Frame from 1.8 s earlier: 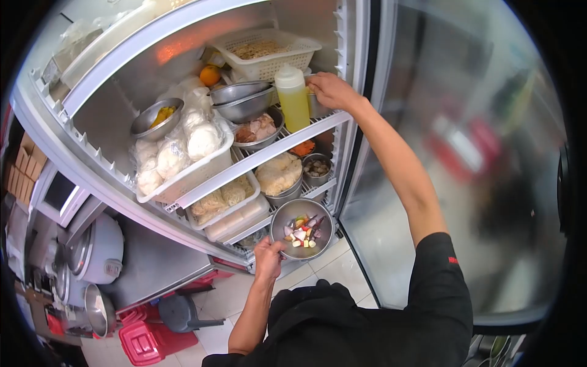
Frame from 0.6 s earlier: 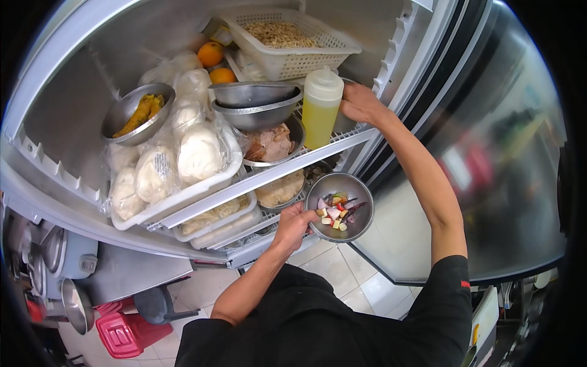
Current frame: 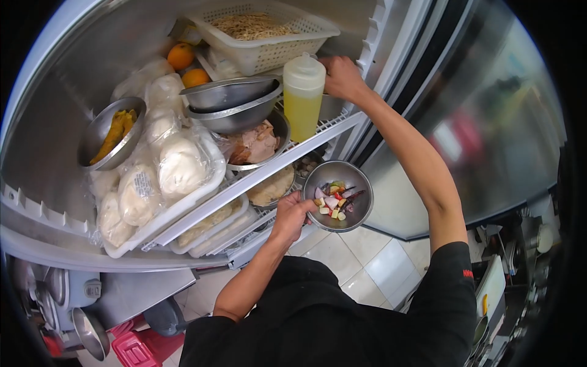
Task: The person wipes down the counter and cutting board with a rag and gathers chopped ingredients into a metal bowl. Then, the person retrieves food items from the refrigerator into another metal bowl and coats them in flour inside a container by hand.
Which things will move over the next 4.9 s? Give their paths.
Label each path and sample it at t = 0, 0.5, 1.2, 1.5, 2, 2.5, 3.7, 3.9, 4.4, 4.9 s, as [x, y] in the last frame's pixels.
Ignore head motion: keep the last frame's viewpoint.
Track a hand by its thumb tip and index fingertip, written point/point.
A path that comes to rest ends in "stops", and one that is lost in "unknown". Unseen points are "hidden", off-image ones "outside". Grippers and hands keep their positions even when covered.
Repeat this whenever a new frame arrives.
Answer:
metal bowl of chopped vegetables: [338, 196] [340, 197] [348, 208] [348, 213] [348, 229] [343, 223] [325, 239] [307, 247] [311, 285] [316, 313]
handful of yellow pineapple chunks: hidden [357, 148] [370, 189] [347, 218] [349, 232] [345, 224] [328, 238] [310, 246] [314, 283] [320, 310]
glass refrigerator door: [468, 138] [468, 138] [468, 138] [468, 138] [457, 160] [418, 124] hidden hidden hidden hidden
white plate: hidden hidden hidden hidden hidden hidden [494, 178] [494, 178] [510, 207] [512, 199]
left hand: [315, 206]/[313, 203] [317, 204]/[316, 200] [325, 214]/[326, 211] [323, 221]/[324, 216] [326, 247]/[324, 241] [335, 242]/[331, 243] [334, 249]/[335, 252] [397, 247]/[413, 257] [519, 231]/[521, 230] [499, 192]/[504, 185]
right hand: [310, 72]/[319, 72] [333, 143]/[346, 152] [362, 192]/[360, 180] [377, 157]/[366, 145] [473, 202]/[471, 190] [390, 191]/[388, 194] [301, 236]/[299, 242] [280, 246]/[280, 251] [280, 285]/[283, 289] [288, 307]/[290, 308]

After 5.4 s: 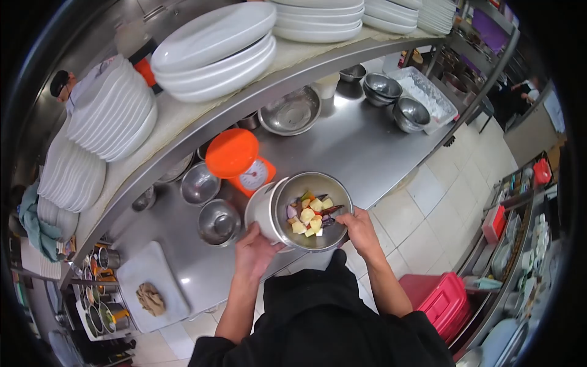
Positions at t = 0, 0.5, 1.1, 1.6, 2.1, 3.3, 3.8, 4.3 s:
metal bowl of chopped vegetables: [312, 211] [361, 149] [351, 128] [348, 131] [358, 127] [365, 122] stops
handful of yellow pineapple chunks: [309, 217] [360, 154] [354, 130] [349, 134] [359, 130] hidden [374, 125] [374, 125]
white plate: [266, 216] hidden hidden hidden hidden hidden hidden [438, 102]
small steel bowl: [352, 73] [352, 73] hidden hidden [381, 82] [377, 87] stops
steel mixing bowl: [412, 113] [412, 113] [412, 113] [412, 113] [412, 113] [412, 113] [418, 108] [466, 126]
left hand: [255, 224]/[268, 213] [302, 133]/[302, 145] [276, 146]/[280, 151] [331, 143]/[326, 150] [342, 138]/[341, 144] [402, 107]/[389, 107] [402, 101]/[399, 100] [456, 124]/[455, 120]
right hand: [341, 215]/[335, 216] [376, 159]/[370, 157] [358, 86]/[358, 83] [354, 62]/[352, 58] [387, 82]/[386, 81] [444, 142]/[444, 140] [465, 146]/[464, 143] [494, 117]/[495, 115]

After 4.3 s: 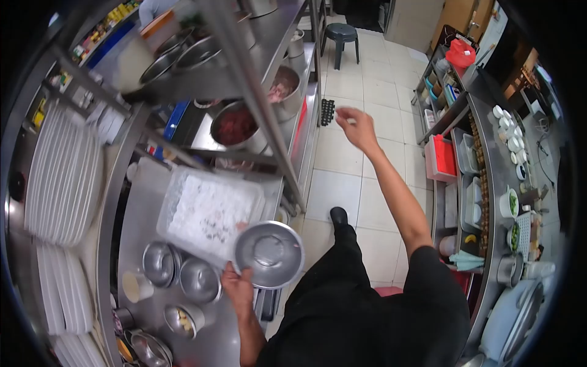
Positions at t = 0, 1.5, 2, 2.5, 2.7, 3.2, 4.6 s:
steel mixing bowl: [269, 254] outside outside hidden hidden hidden hidden
left hand: [249, 269]/[244, 261] outside outside unknown
right hand: [339, 118]/[339, 110] [265, 273]/[266, 275] outside outside outside unknown

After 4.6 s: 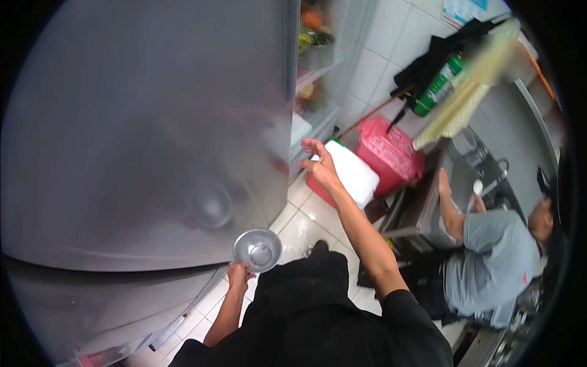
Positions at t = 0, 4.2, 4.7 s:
gray steel freezer door: [156, 138] hidden outside
right hand: [299, 164]/[303, 143] [191, 142]/[192, 138] [222, 148]/[217, 134]

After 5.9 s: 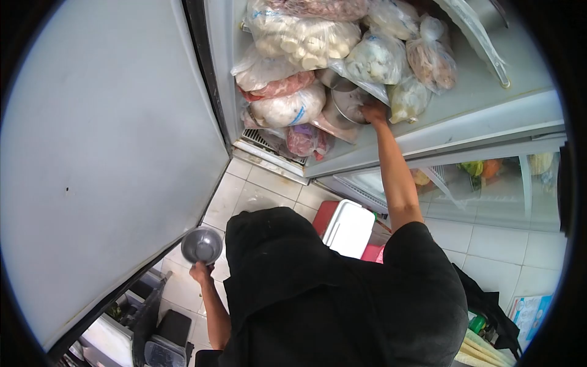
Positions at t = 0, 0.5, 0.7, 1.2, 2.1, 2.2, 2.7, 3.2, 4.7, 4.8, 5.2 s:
steel mixing bowl: [202, 247] [277, 166] [306, 152] [295, 164] [306, 146] [305, 147] [271, 162] [273, 166] [285, 157] [288, 155] [292, 157]
white piece of raw seafood: [360, 112] [352, 113] [304, 152] [290, 170] [297, 157] [297, 158] [265, 169] [267, 175] [278, 165] [280, 163] [288, 168]
white piece of raw seafood: hidden hidden hidden hidden [329, 133] [304, 153] [271, 166] [273, 170] [284, 162] [286, 159] hidden
white piece of raw seafood: hidden hidden hidden hidden hidden hidden hidden hidden [358, 105] [353, 107] [292, 160]
left hand: [202, 261]/[205, 259] [262, 180]/[265, 178] [290, 165]/[293, 165] [280, 176]/[283, 175] [291, 158]/[294, 158] [290, 158]/[293, 158] [258, 176]/[261, 174] [259, 180]/[263, 178] [272, 171]/[275, 168] [275, 168]/[278, 166] [279, 171]/[282, 170]
right hand: [357, 106]/[365, 104] [359, 115]/[357, 112] [331, 147]/[327, 137] [350, 112]/[353, 104] [336, 134]/[335, 126] [328, 140]/[328, 133] [343, 106]/[348, 101] [346, 105]/[350, 100] [370, 98]/[373, 93] [371, 102]/[375, 96] [306, 157]/[304, 153]

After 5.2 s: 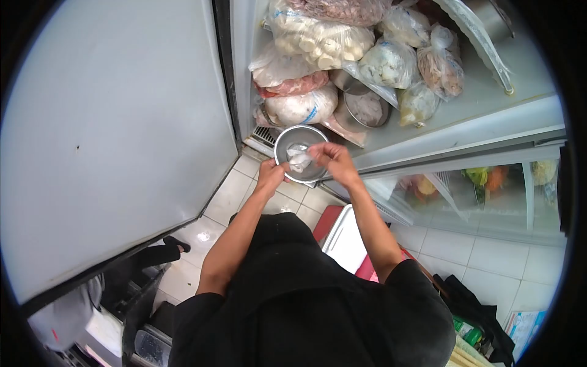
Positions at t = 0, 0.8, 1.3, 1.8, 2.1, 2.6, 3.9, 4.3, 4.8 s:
glass refrigerator door: hidden hidden hidden [96, 22] [96, 22] [96, 22] [96, 22] [100, 16] [76, 15]
steel mixing bowl: [302, 153] [293, 189] [161, 288] [130, 267] [107, 229] [44, 227] [51, 85] [48, 93] [44, 90]
gray steel freezer door: [115, 138] [109, 179] [113, 137] [131, 296] [355, 124] stops
white piece of raw seafood: [302, 155] [290, 194] [161, 291] [130, 270] [107, 232] [45, 229] [50, 88] [47, 94] hidden
left hand: [289, 166]/[291, 165] [87, 278]/[87, 267] [68, 272]/[77, 256] [151, 353]/[147, 330] [79, 256]/[79, 253] [49, 240]/[48, 238] [41, 56]/[44, 54] unknown
right hand: [316, 153]/[314, 149] [314, 190]/[311, 188] [171, 280]/[177, 282] [141, 266]/[143, 265] [114, 226]/[116, 224] [41, 209]/[45, 209] [51, 88]/[52, 91] [45, 97]/[46, 101] [43, 90]/[44, 93]

